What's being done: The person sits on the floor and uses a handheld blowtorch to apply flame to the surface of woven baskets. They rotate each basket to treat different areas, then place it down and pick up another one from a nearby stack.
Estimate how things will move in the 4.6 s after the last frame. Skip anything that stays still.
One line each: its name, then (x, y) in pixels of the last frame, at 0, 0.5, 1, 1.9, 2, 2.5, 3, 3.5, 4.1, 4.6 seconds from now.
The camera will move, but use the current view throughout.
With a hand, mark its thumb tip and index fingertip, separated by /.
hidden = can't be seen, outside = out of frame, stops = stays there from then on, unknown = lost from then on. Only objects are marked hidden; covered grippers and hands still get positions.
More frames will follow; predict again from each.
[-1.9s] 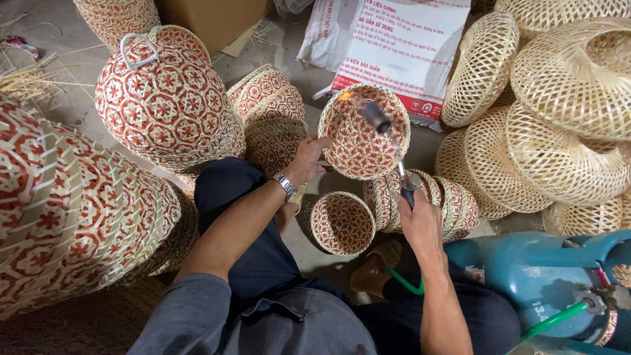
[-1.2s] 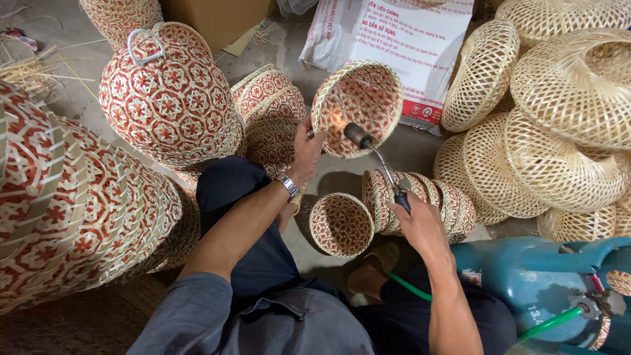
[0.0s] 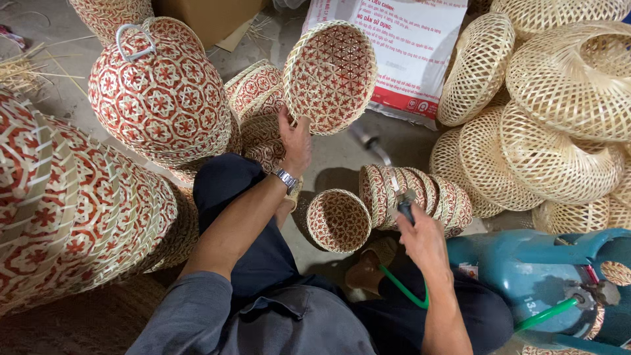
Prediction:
gas blowtorch with green hose: (393, 179) (420, 168) (422, 162) (438, 176) (439, 180) (438, 182) (437, 181) (461, 176) (447, 183) (436, 183)
red-patterned woven basket: (330, 78) (337, 90) (353, 118) (328, 109) (327, 106) (332, 123) (342, 114) (308, 72) (168, 51) (155, 96)
left hand: (306, 120)/(287, 103) (305, 118)/(294, 98) (317, 124)/(315, 110) (299, 79)/(298, 69) (302, 76)/(305, 62) (325, 79)/(338, 65) (331, 98)/(336, 91) (271, 74)/(274, 63) (132, 103)/(118, 84) (142, 129)/(103, 140)
right hand: (396, 219)/(398, 208) (415, 204)/(420, 206) (417, 196)/(418, 196) (443, 210)/(439, 217) (445, 214)/(443, 226) (446, 219)/(440, 227) (444, 217)/(440, 225) (460, 216)/(456, 212) (451, 220)/(445, 217) (440, 224)/(434, 219)

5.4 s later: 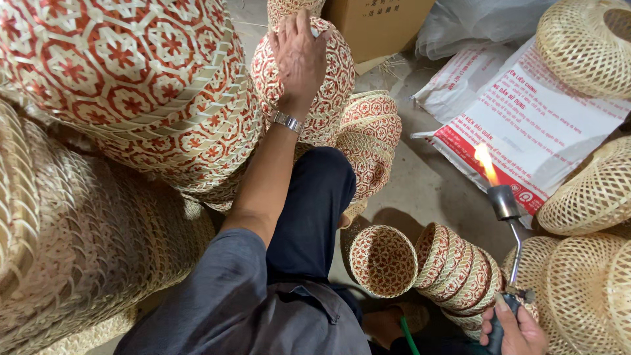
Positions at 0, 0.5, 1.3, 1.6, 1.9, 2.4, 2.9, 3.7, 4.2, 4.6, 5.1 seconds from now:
gas blowtorch with green hose: (516, 264) (533, 263) (544, 277) (549, 285) (548, 286) (508, 243) (513, 230) (515, 250) (525, 216) (498, 207) (579, 227)
red-patterned woven basket: (383, 261) (383, 261) (384, 265) (357, 272) (389, 229) (471, 182) (467, 169) (474, 141) (478, 148) (488, 146) (485, 169)
left hand: (329, 27)/(304, 7) (334, 51)/(325, 30) (389, 255)/(409, 234) (369, 245)/(370, 243) (389, 203)/(387, 200) (440, 179)/(441, 168) (434, 168)/(438, 143) (435, 151)/(429, 120) (439, 155)/(435, 124) (444, 154)/(440, 123) (449, 187)/(445, 172)
right hand: (501, 306)/(495, 298) (514, 299)/(510, 300) (515, 302)/(511, 308) (521, 307)/(515, 308) (517, 311)/(511, 312) (483, 274)/(483, 275) (485, 259)/(491, 258) (493, 279)/(496, 280) (499, 241)/(507, 244) (480, 242)/(484, 244) (522, 233)/(533, 250)

